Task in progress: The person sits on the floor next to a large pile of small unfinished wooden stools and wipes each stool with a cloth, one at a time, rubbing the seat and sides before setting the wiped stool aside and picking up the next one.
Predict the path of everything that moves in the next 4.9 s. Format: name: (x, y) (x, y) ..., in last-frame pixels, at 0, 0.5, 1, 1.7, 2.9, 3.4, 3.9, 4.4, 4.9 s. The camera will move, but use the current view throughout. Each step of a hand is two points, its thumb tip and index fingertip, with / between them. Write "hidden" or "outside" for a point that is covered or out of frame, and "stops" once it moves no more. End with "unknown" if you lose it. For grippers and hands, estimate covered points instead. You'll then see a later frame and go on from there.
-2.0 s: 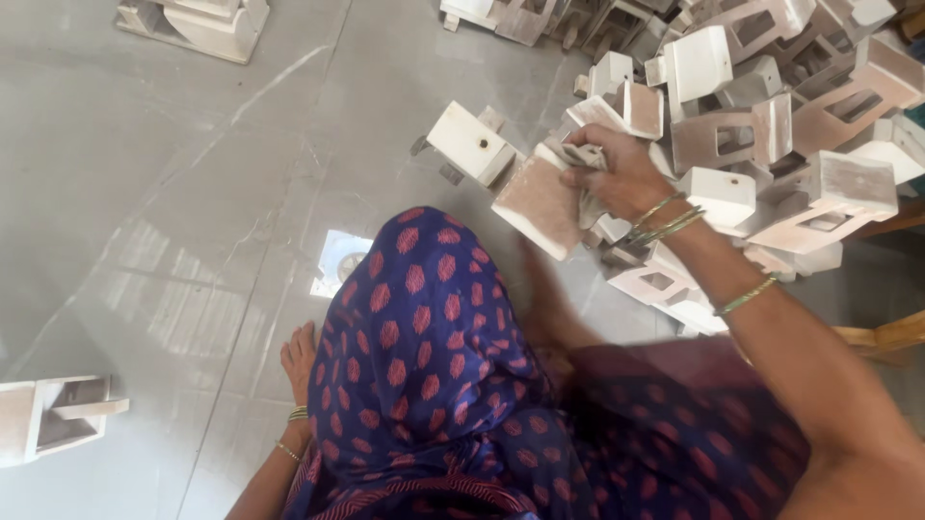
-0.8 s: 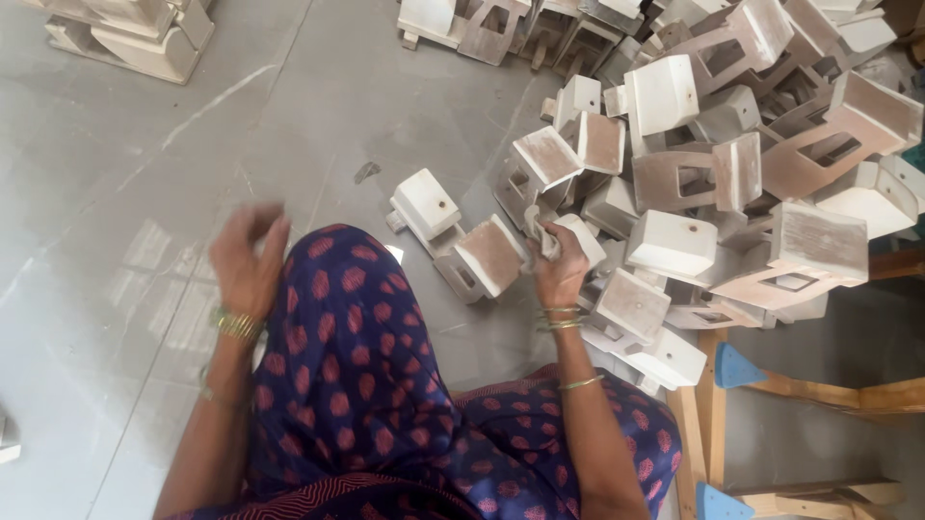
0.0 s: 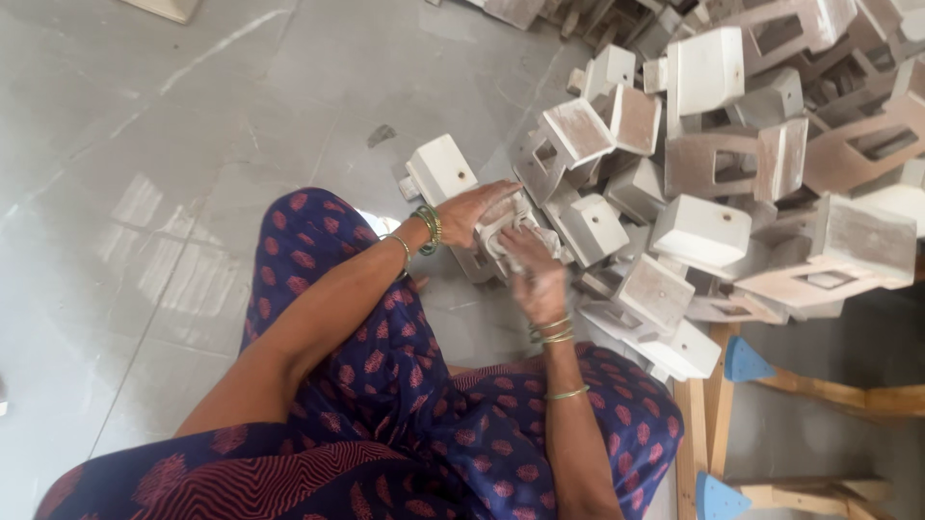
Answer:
white and brown wooden toy-like stool: (465, 209) (475, 185) (481, 186) (458, 192) (464, 227) (469, 224) (456, 195) (463, 197) (457, 191)
crumpled off-white cloth: (513, 231) (515, 269) (520, 221) (511, 205) (529, 207) (533, 205) (545, 225) (471, 250) (501, 221)
left hand: (476, 251)/(522, 180) (444, 209)/(479, 169) (455, 256)/(487, 170) (482, 232)/(469, 199) (483, 267)/(484, 194) (485, 262)/(483, 191) (455, 244)/(443, 160) (445, 245)/(444, 171) (433, 236)/(430, 179)
right hand: (524, 255)/(516, 232) (532, 242)/(537, 230) (531, 213)/(515, 201) (501, 244)/(496, 210) (499, 225)/(518, 194) (509, 234)/(525, 203) (544, 227)/(571, 208) (488, 245)/(493, 228) (485, 226)/(494, 216)

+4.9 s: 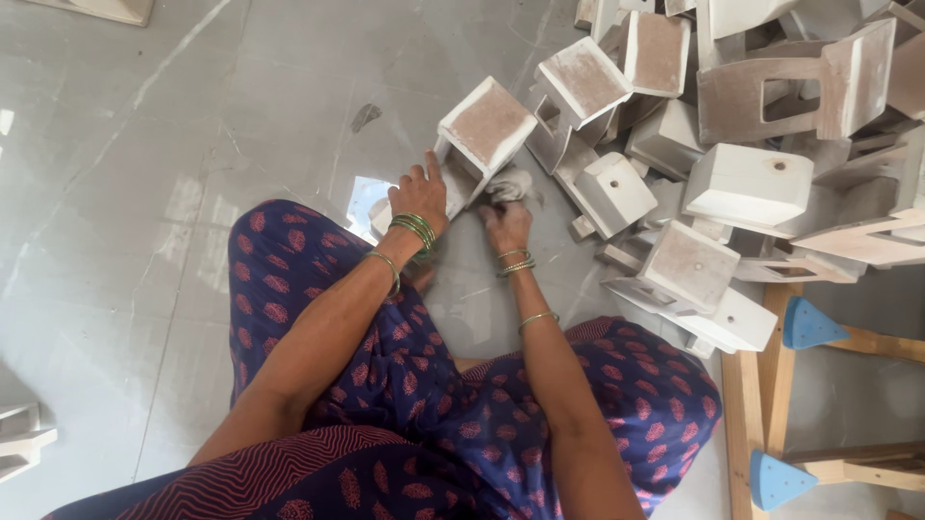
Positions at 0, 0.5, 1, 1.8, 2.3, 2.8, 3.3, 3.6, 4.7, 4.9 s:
white and brown wooden toy-like stool: (455, 159) (461, 168) (463, 168) (459, 160) (460, 161) (460, 167) (466, 170) (466, 172) stops
crumpled off-white cloth: (509, 186) (531, 167) (529, 183) (488, 214) (496, 202) (476, 214) (527, 188) (498, 188) (506, 190) (509, 197)
left hand: (435, 213)/(423, 150) (438, 221)/(429, 155) (441, 225)/(430, 156) (445, 218)/(424, 151) (438, 215)/(424, 150) (431, 217)/(429, 146) (427, 215)/(438, 150) stops
right hand: (492, 195)/(501, 181) (512, 185)/(545, 160) (520, 196)/(547, 175) (496, 210)/(506, 189) (505, 205)/(528, 178) (467, 210)/(493, 180) (519, 188)/(541, 165) (478, 203)/(495, 201) (488, 206)/(510, 170) (487, 204)/(502, 180)

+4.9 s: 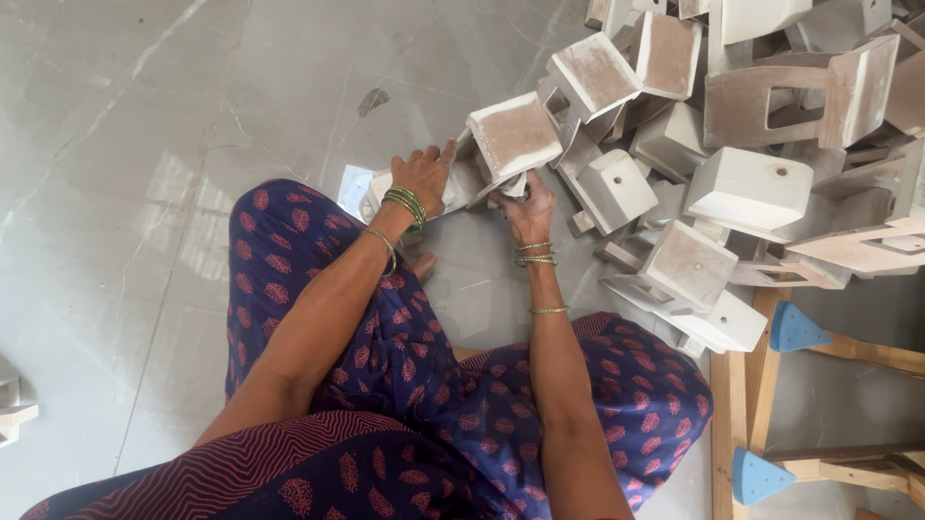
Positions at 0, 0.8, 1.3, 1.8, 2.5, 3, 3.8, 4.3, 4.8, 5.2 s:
white and brown wooden toy-like stool: (474, 165) (498, 162) (498, 160) (491, 167) (491, 165) (490, 170) (486, 172) (491, 170) (482, 175) (573, 111)
crumpled off-white cloth: (513, 186) (507, 226) (429, 220) (486, 177) (490, 188) (490, 196) (488, 182) (506, 261) (533, 296) (516, 294)
left hand: (433, 203)/(449, 138) (447, 197)/(418, 168) (432, 126)/(418, 156) (481, 200)/(479, 171) (478, 194)/(484, 177) (481, 197)/(484, 188) (471, 190)/(475, 175) (492, 212)/(496, 189) (527, 142)/(515, 144) (598, 199)/(605, 150)
right hand: (491, 193)/(507, 169) (509, 241)/(516, 219) (440, 208)/(434, 189) (542, 186)/(574, 144) (534, 191)/(565, 153) (539, 190)/(564, 157) (551, 191)/(563, 161) (533, 284)/(540, 254) (562, 308)/(555, 284) (553, 306)/(545, 286)

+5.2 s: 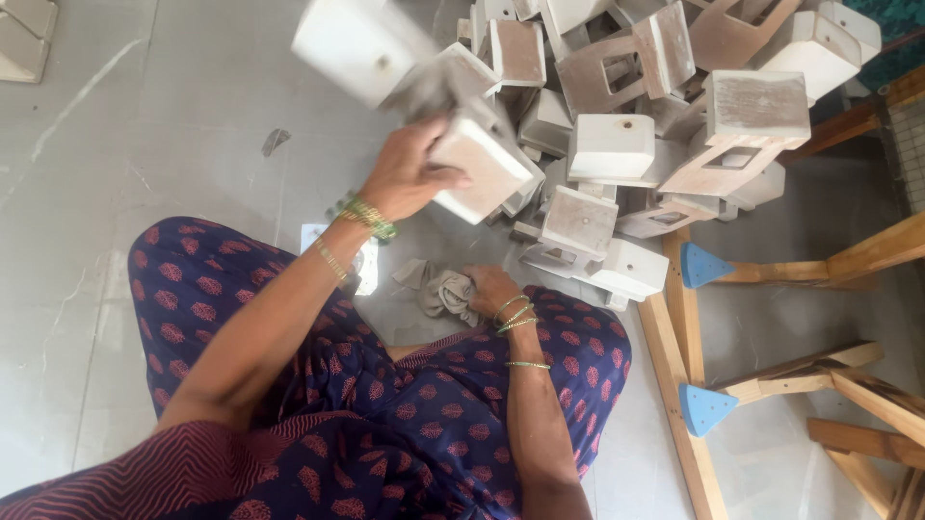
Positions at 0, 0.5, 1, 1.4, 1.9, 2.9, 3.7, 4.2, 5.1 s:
white and brown wooden toy-like stool: (419, 108) (536, 107) (551, 97) (554, 100) (533, 89) stops
white and brown wooden toy-like stool: outside outside outside outside outside hidden (83, 138) (324, 186) (308, 197)
crumpled off-white cloth: (439, 289) (442, 291) (446, 295) (454, 264) (432, 260) (416, 268) (411, 264) (414, 259) (452, 241)
left hand: (463, 179)/(455, 136) (531, 167)/(550, 108) (585, 131)/(587, 77) (560, 169)/(569, 93) (150, 297)/(122, 280) unknown
right hand: (474, 293)/(464, 276) (472, 292)/(461, 278) (471, 297)/(460, 279) (465, 276)/(466, 249) (442, 277)/(433, 244) (431, 284)/(427, 262) (428, 275)/(426, 255) (430, 274)/(426, 251) (477, 220)/(467, 207)

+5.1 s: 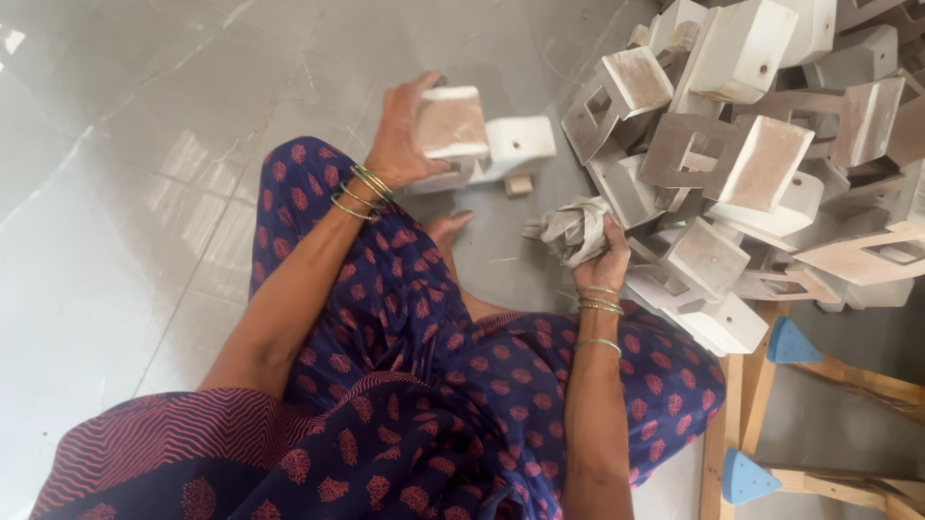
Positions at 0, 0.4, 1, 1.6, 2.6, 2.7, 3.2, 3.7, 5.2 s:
white and brown wooden toy-like stool: (481, 142) (469, 122) (506, 171) (509, 163) (507, 168) (506, 168) (495, 160) (507, 163) (519, 154)
crumpled off-white cloth: (574, 231) (579, 218) (561, 225) (488, 143) (502, 151) (498, 151) (527, 138) (493, 139) (584, 182)
left hand: (449, 166)/(435, 76) (434, 147)/(392, 65) (451, 197)/(447, 107) (462, 196)/(461, 112) (469, 194)/(468, 117) (468, 194)/(467, 118) (467, 198)/(466, 116) (469, 173)/(469, 117) (467, 195)/(463, 117)
right hand: (609, 220)/(601, 205) (613, 208)/(605, 197) (590, 213)/(590, 199) (474, 152)/(474, 133) (458, 162)/(461, 123) (468, 179)/(462, 148) (516, 145)/(530, 116) (445, 160)/(453, 119) (568, 189)/(581, 159)

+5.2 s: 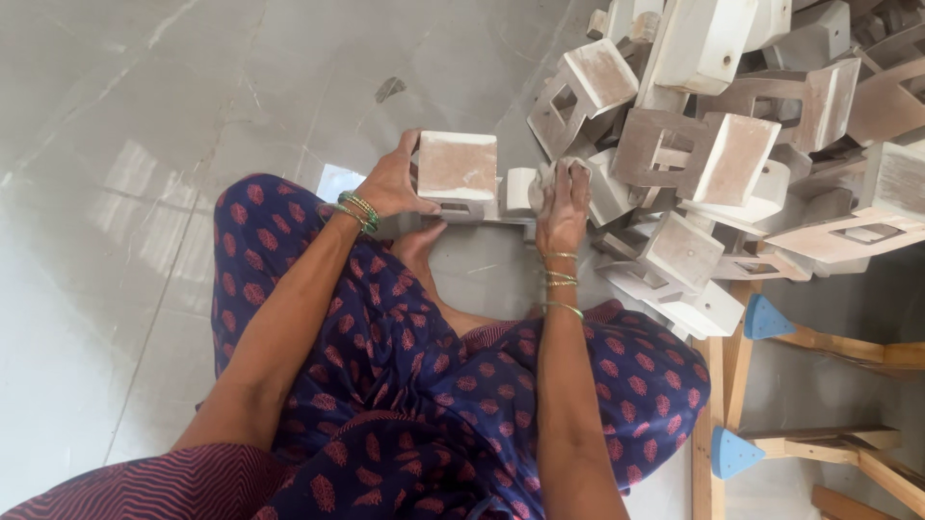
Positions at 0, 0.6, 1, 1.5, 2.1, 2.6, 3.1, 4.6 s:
white and brown wooden toy-like stool: (491, 181) (474, 153) (473, 146) (470, 143) (459, 146) (457, 151) (442, 174) (447, 219)
crumpled off-white cloth: (556, 185) (557, 214) (530, 139) (535, 155) (513, 183) (540, 126) (495, 178) (438, 151)
left hand: (439, 212)/(427, 130) (466, 188)/(462, 122) (470, 178)/(457, 114) (468, 177)/(455, 115) (450, 171)/(443, 110) (451, 134)/(429, 101) (430, 109)/(403, 97) (378, 154)/(378, 164)
right hand: (541, 192)/(551, 161) (576, 208)/(585, 191) (535, 126)/(557, 119) (540, 148)/(552, 130) (519, 182)/(533, 160) (516, 145)/(522, 124) (484, 151)/(492, 154) (439, 147)/(434, 128)

